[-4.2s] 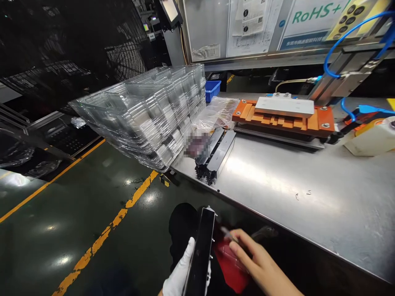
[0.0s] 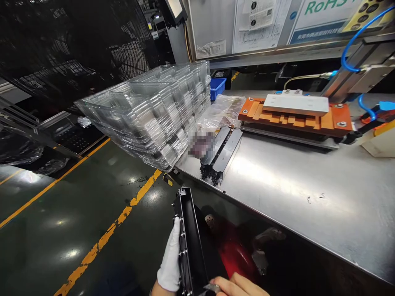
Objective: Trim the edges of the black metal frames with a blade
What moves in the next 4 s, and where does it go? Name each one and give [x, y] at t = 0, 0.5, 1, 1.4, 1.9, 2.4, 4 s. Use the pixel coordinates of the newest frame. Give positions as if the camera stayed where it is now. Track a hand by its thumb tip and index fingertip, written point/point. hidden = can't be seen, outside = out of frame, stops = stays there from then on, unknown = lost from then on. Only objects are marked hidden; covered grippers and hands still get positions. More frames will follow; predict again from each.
black rectangular frame: hidden hidden [205, 242] [216, 259] [218, 259] [219, 260] [217, 249]
small trimming blade: hidden hidden [241, 240] [244, 249] [247, 251] [242, 249] hidden

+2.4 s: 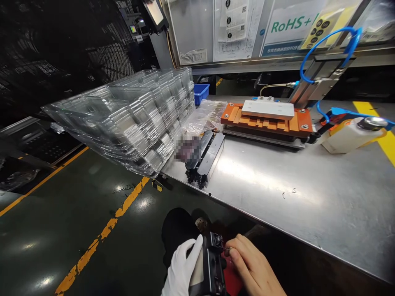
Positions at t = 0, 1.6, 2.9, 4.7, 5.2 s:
black rectangular frame: [207, 265] [204, 254] [178, 248] [180, 244] [183, 247]
left hand: [193, 270]/[198, 238] [195, 265]/[194, 229] [175, 253]/[198, 226] [179, 250]/[200, 224] [168, 254]/[192, 239]

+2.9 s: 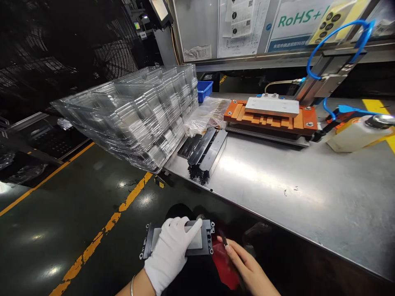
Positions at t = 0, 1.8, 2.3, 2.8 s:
black rectangular frame: [179, 240] [181, 237] [185, 239] [195, 241]
small trimming blade: [225, 241] [222, 244] [224, 251] [226, 259]
left hand: [177, 245]/[199, 220] [180, 243]/[201, 218] [170, 245]/[193, 232] [192, 248]/[198, 251]
right hand: [225, 246]/[215, 242] [223, 248]/[221, 264] unknown

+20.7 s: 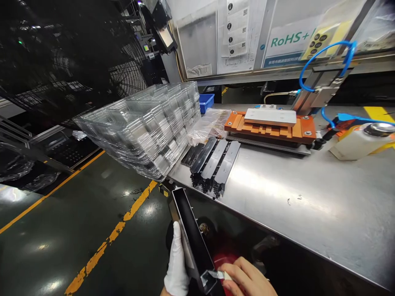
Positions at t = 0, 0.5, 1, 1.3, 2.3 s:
black rectangular frame: hidden [196, 246] [206, 252] [212, 255] [205, 261]
small trimming blade: hidden hidden [220, 262] [225, 243] [231, 246]

